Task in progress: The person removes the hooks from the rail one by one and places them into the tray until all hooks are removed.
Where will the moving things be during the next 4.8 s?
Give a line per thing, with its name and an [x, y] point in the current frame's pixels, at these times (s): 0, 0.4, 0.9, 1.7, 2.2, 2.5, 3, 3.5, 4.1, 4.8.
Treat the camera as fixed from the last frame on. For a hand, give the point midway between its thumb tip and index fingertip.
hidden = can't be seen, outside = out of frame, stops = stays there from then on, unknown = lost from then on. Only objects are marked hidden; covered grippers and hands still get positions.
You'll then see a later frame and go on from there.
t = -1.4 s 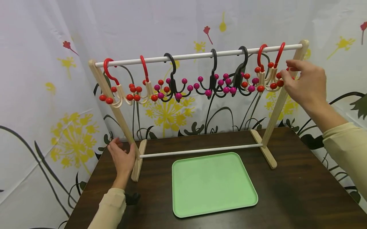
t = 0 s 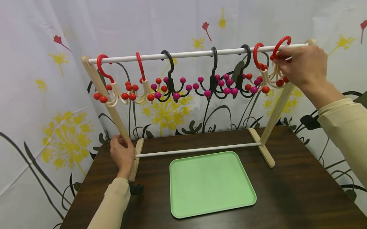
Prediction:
red and cream hook with red balls: [276, 69] [267, 70] [278, 77] [260, 102] [252, 104] [253, 109] [238, 145] [233, 158] [232, 160] [231, 161]
right hand: [266, 57] [257, 60] [271, 65] [257, 97] [247, 99] [247, 104] [230, 138] [226, 155] [224, 155] [225, 158]

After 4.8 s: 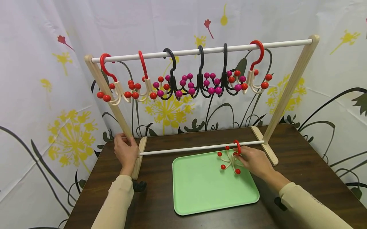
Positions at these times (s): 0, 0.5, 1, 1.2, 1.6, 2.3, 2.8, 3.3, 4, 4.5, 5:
red and cream hook with red balls: [251, 75] [251, 75] [251, 75] [251, 75] [250, 75] [255, 69] [274, 72] [266, 123] [254, 169] [244, 172] [238, 173]
right hand: [227, 155] [243, 135] [261, 71] [249, 64] [241, 73] [246, 66] [265, 71] [257, 121] [246, 163] [238, 170] [231, 168]

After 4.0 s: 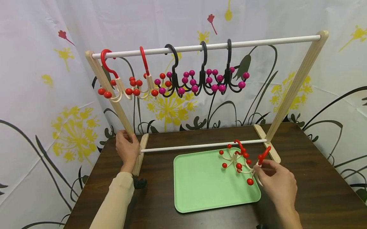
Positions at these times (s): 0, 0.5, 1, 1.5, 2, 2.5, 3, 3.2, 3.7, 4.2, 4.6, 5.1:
red and cream hook with red balls: [256, 169] [246, 171] [240, 172] stops
black hook with magenta balls: [228, 74] [228, 74] [228, 74] [228, 74] [228, 74] [228, 74] [228, 74] [228, 74] [228, 74] [229, 74] [233, 71] [247, 65]
right hand: [249, 163] [240, 169] [233, 167] [232, 167] [234, 168] [251, 147] [238, 84] [230, 73] [220, 73] [221, 74] [224, 72] [237, 68]

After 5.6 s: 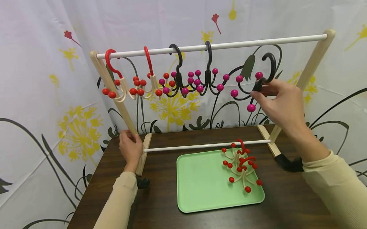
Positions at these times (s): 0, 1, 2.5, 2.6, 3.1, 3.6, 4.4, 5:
black hook with magenta balls: [258, 86] [237, 184] stops
right hand: [244, 90] [223, 185] [229, 183] [229, 183] [229, 183] [243, 171] [211, 75] [198, 75]

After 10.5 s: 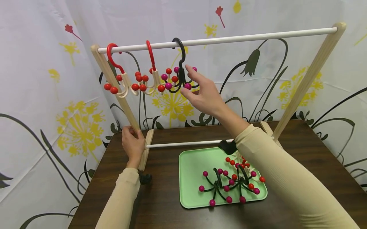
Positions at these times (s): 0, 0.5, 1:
black hook with magenta balls: [182, 74] [187, 73] [203, 73]
right hand: [176, 79] [179, 76] [195, 75]

